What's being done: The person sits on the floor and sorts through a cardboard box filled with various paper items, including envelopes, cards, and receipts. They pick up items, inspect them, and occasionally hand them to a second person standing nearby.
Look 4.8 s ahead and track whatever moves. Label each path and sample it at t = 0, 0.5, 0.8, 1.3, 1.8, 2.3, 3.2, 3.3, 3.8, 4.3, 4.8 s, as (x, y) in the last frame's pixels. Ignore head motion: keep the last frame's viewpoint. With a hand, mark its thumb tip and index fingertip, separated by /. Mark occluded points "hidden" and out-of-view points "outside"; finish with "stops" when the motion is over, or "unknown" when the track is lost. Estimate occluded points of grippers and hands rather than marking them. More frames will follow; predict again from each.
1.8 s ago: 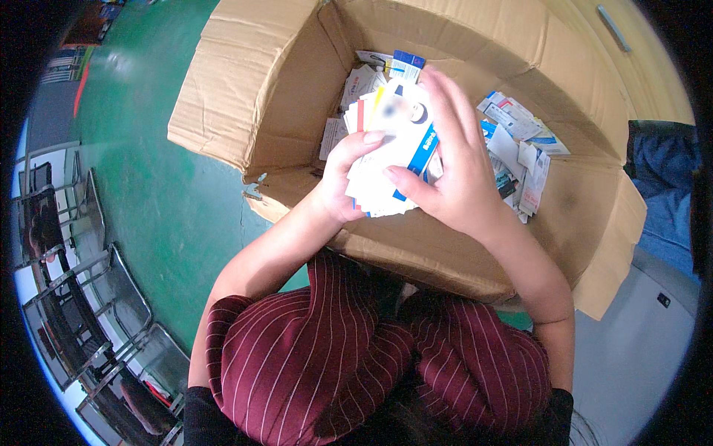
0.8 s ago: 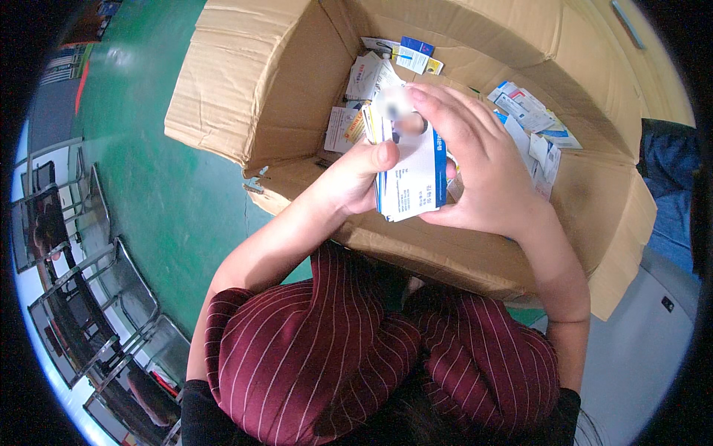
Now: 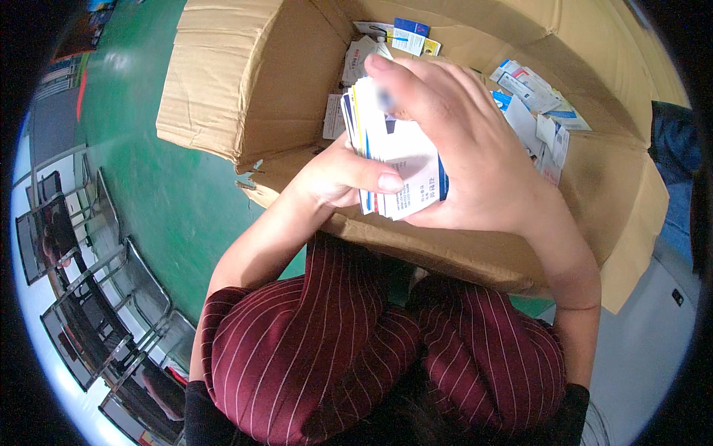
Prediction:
thick stack of business cards: (394, 151) (369, 119) (355, 103) (297, 89) (302, 93) (364, 101) (374, 78) (393, 74) (391, 104) (343, 121) (277, 118)
narrow white paper strip: hidden hidden (419, 119) (442, 81) (462, 147) (455, 151) (422, 166) stops
yellow card with forklift pictures: hidden hidden (404, 130) (404, 130) (404, 130) (406, 133) (521, 57) (503, 54) (414, 107) (356, 126) (279, 115)
left hand: (393, 183)/(432, 116) (339, 126)/(414, 82) (334, 99)/(389, 57) (283, 88)/(317, 41) (283, 90)/(317, 38) (286, 49)/outside (409, 75)/(398, 41) (428, 69)/(414, 41) (399, 91)/(422, 68) (329, 105)/(376, 64) (230, 100)/(286, 65)
right hand: (409, 187)/(376, 71) (440, 148)/(456, 62) (423, 142)/(428, 142) (477, 114)/(466, 126) (485, 151)/(488, 146) (446, 169)/(402, 141) (494, 59)/(487, 44) (489, 67)/(485, 48) (443, 186)/(424, 63) (397, 150)/(394, 26) (417, 146)/(414, 125)

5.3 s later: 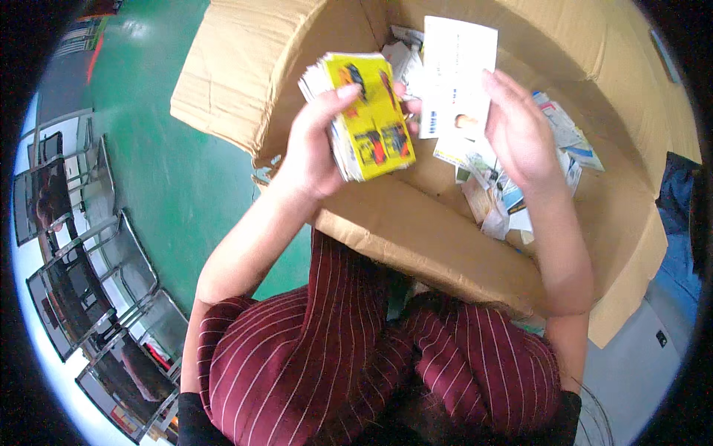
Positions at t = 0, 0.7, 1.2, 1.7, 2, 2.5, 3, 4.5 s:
thick stack of business cards: (359, 117) (389, 135) (378, 129) (363, 122) (379, 131) (388, 143) (391, 147) (239, 179)
yellow card with forklift pictures: (371, 116) (404, 175) (393, 170) (366, 166) (373, 171) (391, 181) (398, 197) hidden
white business card with portrait: (458, 78) (396, 125) (382, 120) (367, 112) (380, 119) (400, 131) (403, 133) hidden
white card with yellow lettering: (459, 154) (459, 154) (458, 152) (444, 126) (408, 130) (529, 102) (478, 127) (241, 177)
left hand: (347, 84)/(390, 71) (368, 99)/(441, 95) (348, 111)/(428, 76) (321, 95)/(400, 72) (354, 96)/(418, 92) (363, 117)/(439, 108) (373, 126)/(437, 116) (187, 193)/(262, 88)
right hand: (489, 72)/(452, 70) (455, 118)/(456, 92) (460, 154)/(464, 135) (467, 89)/(445, 80) (429, 108)/(441, 119) (550, 81)/(535, 80) (504, 88)/(481, 85) (426, 110)/(415, 87)

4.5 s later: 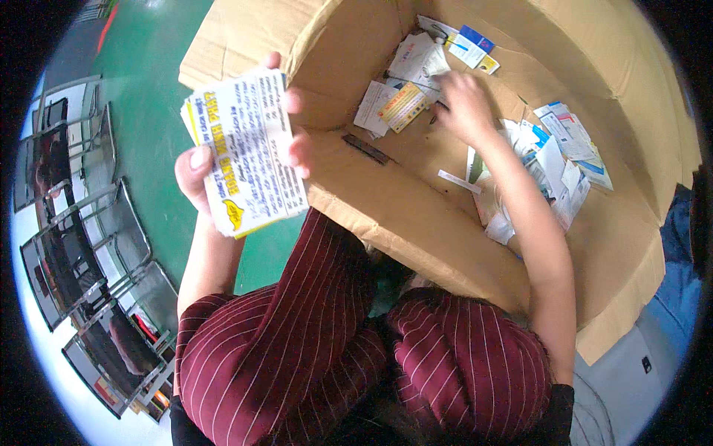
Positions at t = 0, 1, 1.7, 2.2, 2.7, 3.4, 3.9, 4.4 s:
thick stack of business cards: (247, 154) (254, 190) (347, 128) (378, 135) (378, 159) (269, 119) (252, 160) (400, 107)
white card with yellow lettering: (252, 151) (250, 194) hidden hidden hidden hidden hidden hidden
orange-yellow card with red lettering: (404, 107) (408, 142) (414, 136) (383, 168) (389, 184) (274, 126) (257, 169) (355, 137)
plain white business card: (373, 109) (373, 109) (373, 109) (373, 109) (373, 109) (373, 109) (376, 117) (471, 132)
left hand: (190, 164)/(282, 59) (202, 190)/(292, 104) (334, 106)/(392, 78) (367, 125)/(430, 113) (371, 147)/(428, 122) (195, 146)/(308, 36) (204, 198)/(272, 82) (329, 108)/(383, 63)
right hand: (442, 104)/(434, 80) (418, 140)/(411, 125) (436, 99)/(423, 69) (414, 123)/(455, 16) (391, 241)/(367, 42) (409, 43)/(423, 3) (384, 119)/(382, 111) (499, 117)/(505, 57)

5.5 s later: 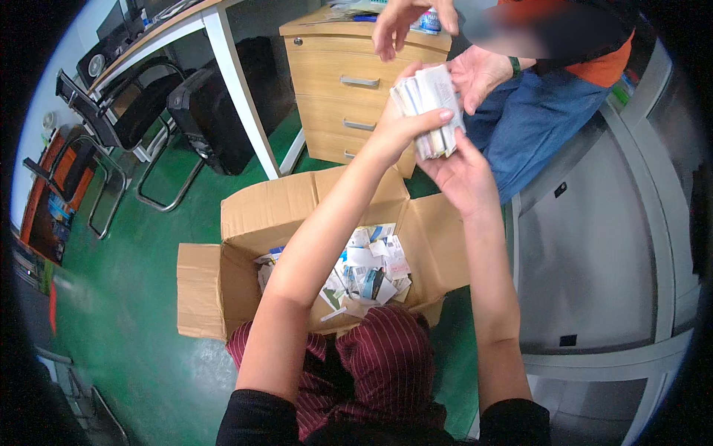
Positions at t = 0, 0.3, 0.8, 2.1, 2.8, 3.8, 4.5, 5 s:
thick stack of business cards: (428, 111) (464, 122) hidden hidden hidden hidden hidden hidden
small stack of white business cards: (276, 282) (276, 282) (276, 282) (275, 282) (280, 292) (242, 289) (240, 307) (235, 320)
small black cord loop: (302, 296) (302, 296) (302, 296) (302, 296) hidden (299, 292) (305, 268) (347, 63)
left hand: (452, 111)/(417, 62) (457, 107)/(426, 69) (294, 274)/(288, 243) (283, 291)/(263, 280) (288, 299)/(269, 292) (246, 286)/(254, 275) (237, 301)/(249, 295) (236, 317)/(241, 309)
right hand: (463, 128)/(440, 119) (490, 115)/(469, 99) (422, 188)/(411, 174) (341, 260)/(342, 252) (284, 286)/(286, 284) (289, 287)/(295, 278) (298, 274)/(297, 273) (348, 57)/(346, 49)

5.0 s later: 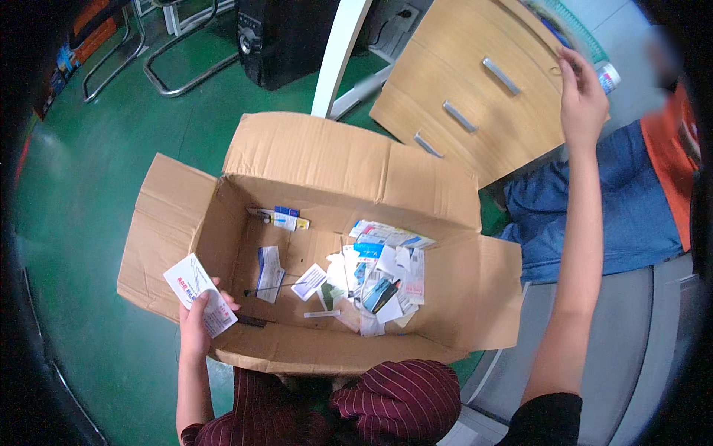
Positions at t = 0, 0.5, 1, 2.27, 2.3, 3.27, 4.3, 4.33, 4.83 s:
small stack of white business cards: (200, 295) (195, 303) (208, 299) (224, 309) (224, 309) (238, 312) (252, 286) (250, 288) (253, 306)
white card with blue stripe: (269, 273) (269, 273) (269, 273) (270, 278) (270, 278) (238, 312) hidden hidden hidden
blue and white card with red logo: (285, 217) (285, 217) (285, 217) (285, 217) (285, 217) (285, 217) (276, 269) (269, 275) (253, 299)
yellow and white business card: (302, 224) (302, 224) (302, 224) (302, 224) (302, 224) (302, 224) (296, 300) (286, 307) (288, 334)
left hand: (204, 295)/(214, 281) (203, 305)/(208, 288) (213, 295)/(226, 277) (215, 284)/(235, 271) (215, 284)/(235, 272) (256, 312)/(252, 280) (259, 278)/(261, 264) (256, 278)/(261, 266) (211, 265)/(265, 265)
right hand: (559, 64)/(556, 53) (568, 54)/(568, 45) (380, 192)/(375, 167) (278, 265)/(276, 245) (279, 264)/(277, 246) (297, 228)/(311, 211) (278, 275)/(269, 269) (273, 283)/(265, 278) (263, 304)/(263, 269)

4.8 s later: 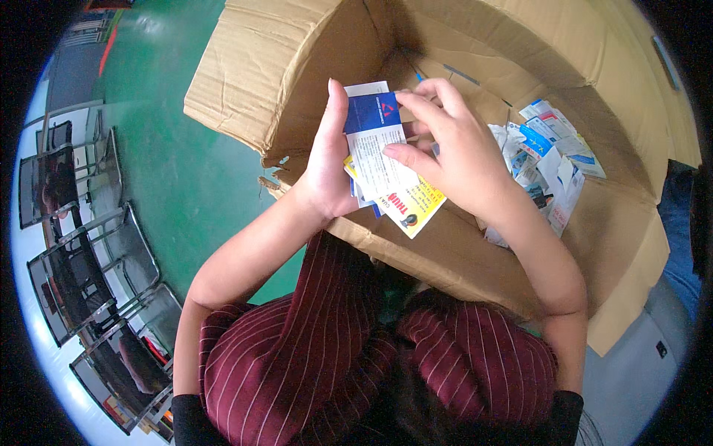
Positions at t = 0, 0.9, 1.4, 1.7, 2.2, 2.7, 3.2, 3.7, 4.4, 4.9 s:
small stack of white business cards: (377, 151) (376, 166) (257, 151) (270, 161) (277, 156) (305, 148) (330, 144) (390, 134) (432, 141) (463, 143)
blue and white card with red logo: (379, 143) (377, 156) (260, 150) (272, 161) (279, 155) (308, 145) hidden hidden hidden hidden
white card with black print: hidden (352, 134) (352, 134) (345, 124) (352, 159) (348, 100) (370, 121) (488, 115) hidden hidden
dark brown card: hidden hidden (357, 165) (357, 165) (348, 159) (321, 94) (324, 99) (393, 90) hidden hidden
white and purple card: (443, 140) (443, 140) (443, 140) (443, 140) (443, 140) (443, 140) (446, 150) (428, 122) (439, 140) (470, 140)
bunch of cards with red edge: hidden hidden (552, 123) (552, 123) (552, 123) (552, 123) (552, 123) (552, 123) (561, 130) (569, 132)
left hand: (327, 78)/(413, 98) (398, 172)/(419, 151) (260, 130)/(275, 93) (269, 141)/(290, 106) (278, 133)/(294, 96) (308, 114)/(317, 97) (321, 117)/(357, 103) (391, 119)/(404, 99) (460, 132)/(463, 108) (495, 135)/(491, 116)
right hand: (393, 152)/(408, 104) (388, 211)/(348, 102) (386, 132)/(397, 118) (363, 141)/(364, 138) (363, 172)/(367, 164) (357, 114)/(341, 87) (457, 156)/(453, 129) (426, 140)/(418, 124) (556, 133)/(560, 120) (578, 141)/(582, 134)

